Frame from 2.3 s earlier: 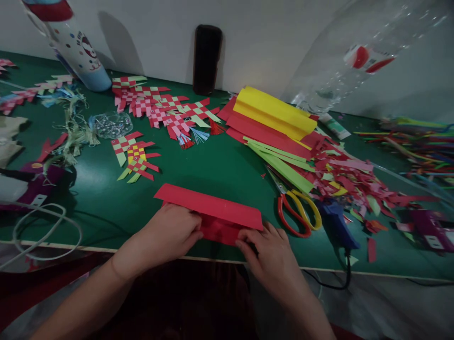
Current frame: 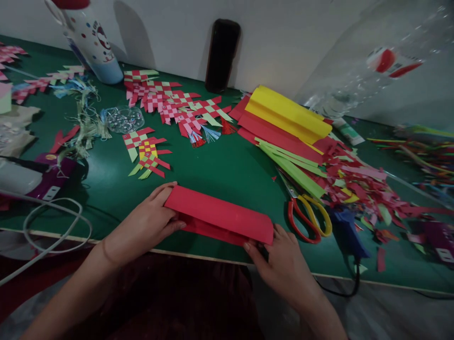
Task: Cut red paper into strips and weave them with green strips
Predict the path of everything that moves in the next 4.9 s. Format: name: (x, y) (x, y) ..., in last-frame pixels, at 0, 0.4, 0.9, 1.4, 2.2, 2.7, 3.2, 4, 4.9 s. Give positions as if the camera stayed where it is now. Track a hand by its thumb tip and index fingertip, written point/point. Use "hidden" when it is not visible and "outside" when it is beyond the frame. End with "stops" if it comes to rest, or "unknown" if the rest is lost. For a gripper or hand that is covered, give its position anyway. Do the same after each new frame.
red paper sheet: (219, 216) (221, 216) (222, 220) (220, 221) (219, 225) (218, 210) (217, 198) (220, 207) (208, 220)
left hand: (185, 219)/(178, 222) (182, 219)/(183, 214) (208, 267)/(218, 247) (215, 288)/(223, 241) (215, 283)/(219, 244) (219, 289)/(226, 240) (207, 284)/(217, 236) (170, 264)/(179, 229) (194, 244)/(203, 222)
right hand: (248, 240)/(246, 238) (249, 239)/(246, 230) (248, 237)/(243, 228) (248, 238)/(244, 230) (266, 247)/(255, 238) (255, 224)/(248, 203) (232, 227)/(219, 206) (252, 222)/(239, 205) (220, 233)/(211, 216)

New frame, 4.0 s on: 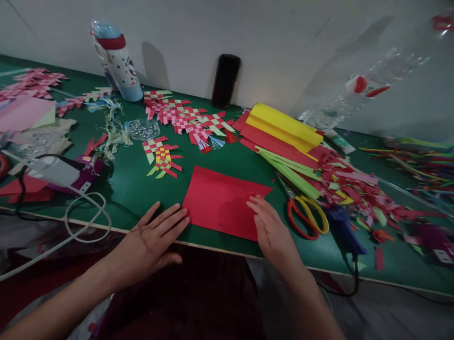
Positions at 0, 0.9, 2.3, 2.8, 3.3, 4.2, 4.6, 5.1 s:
red paper sheet: (226, 203) (215, 215) (216, 221) (212, 220) (212, 220) (215, 214) (214, 215) (214, 232)
left hand: (182, 253)/(190, 221) (202, 236)/(211, 216) (232, 246)/(237, 218) (236, 212)/(236, 202) (238, 208)/(245, 186) (243, 203)/(245, 183) (243, 207)/(245, 184) (240, 225)/(237, 190)
right hand: (254, 217)/(243, 202) (226, 226)/(218, 212) (245, 198)/(235, 185) (246, 198)/(240, 183) (257, 208)/(243, 197) (278, 262)/(246, 238) (284, 278)/(249, 259) (354, 256)/(339, 239)

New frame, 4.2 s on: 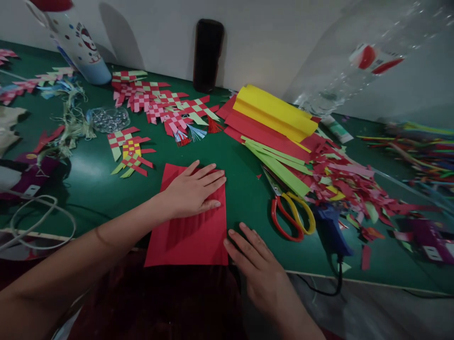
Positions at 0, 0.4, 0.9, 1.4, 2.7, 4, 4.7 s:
red paper sheet: (190, 215) (188, 216) (186, 236) (180, 235) (182, 229) stops
small purple craft knife: hidden hidden hidden (275, 184) (252, 259) (253, 252) (252, 249)
left hand: (221, 203)/(226, 179) (221, 207)/(226, 180) (216, 227)/(216, 187) (209, 221)/(205, 189) (215, 246)/(218, 210) (216, 247)/(223, 214) (216, 247)/(222, 214)
right hand: (256, 266)/(223, 241) (261, 284)/(224, 265) (338, 264)/(323, 243) (288, 190)/(274, 182) (267, 277)/(258, 259) (265, 266)/(257, 251) (264, 261)/(256, 247)

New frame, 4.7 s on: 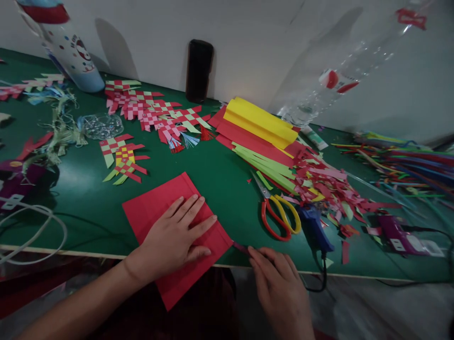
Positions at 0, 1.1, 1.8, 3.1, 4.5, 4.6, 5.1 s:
small purple craft knife: (245, 249) (242, 254) (244, 253) (241, 248) (234, 237) (233, 236) (231, 232)
right hand: (256, 261)/(248, 247) (255, 265)/(246, 251) (256, 264)/(247, 251) (251, 256)/(243, 245) (244, 243)/(236, 234) (242, 243)/(234, 233) (240, 237)/(232, 228)

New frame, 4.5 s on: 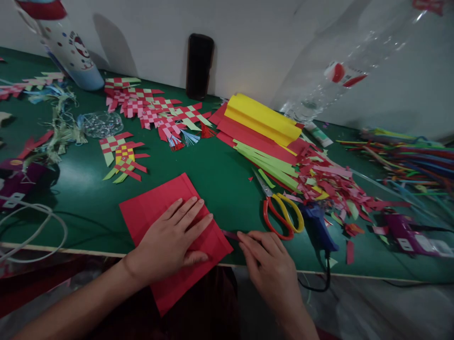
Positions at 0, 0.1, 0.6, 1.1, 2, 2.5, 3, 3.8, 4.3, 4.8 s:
small purple craft knife: (236, 236) (234, 235) (232, 232) (233, 230) (229, 227) (226, 224) (224, 219) stops
right hand: (245, 243)/(237, 233) (244, 242)/(236, 233) (241, 237)/(233, 227) (243, 236)/(235, 227) (238, 232)/(230, 223) (236, 228)/(228, 220) (233, 223)/(226, 215) (232, 221)/(225, 213) (233, 224)/(225, 215) (232, 225)/(224, 217)

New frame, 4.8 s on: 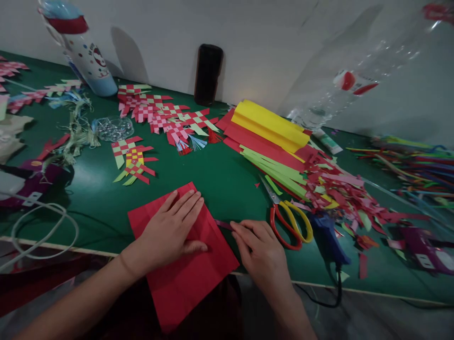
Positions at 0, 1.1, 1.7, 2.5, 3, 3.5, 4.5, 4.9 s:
red paper sheet: (182, 251) (182, 251) (182, 252) (183, 264) stops
small purple craft knife: (228, 226) (225, 219) (224, 217) (224, 223) (222, 221) (221, 218) (219, 214) (217, 212)
right hand: (238, 232)/(230, 223) (236, 224)/(228, 216) (234, 223)/(227, 214) (234, 228)/(226, 220) (233, 227)/(224, 219) (231, 223)/(223, 216) (229, 219)/(220, 211) (226, 217)/(218, 208)

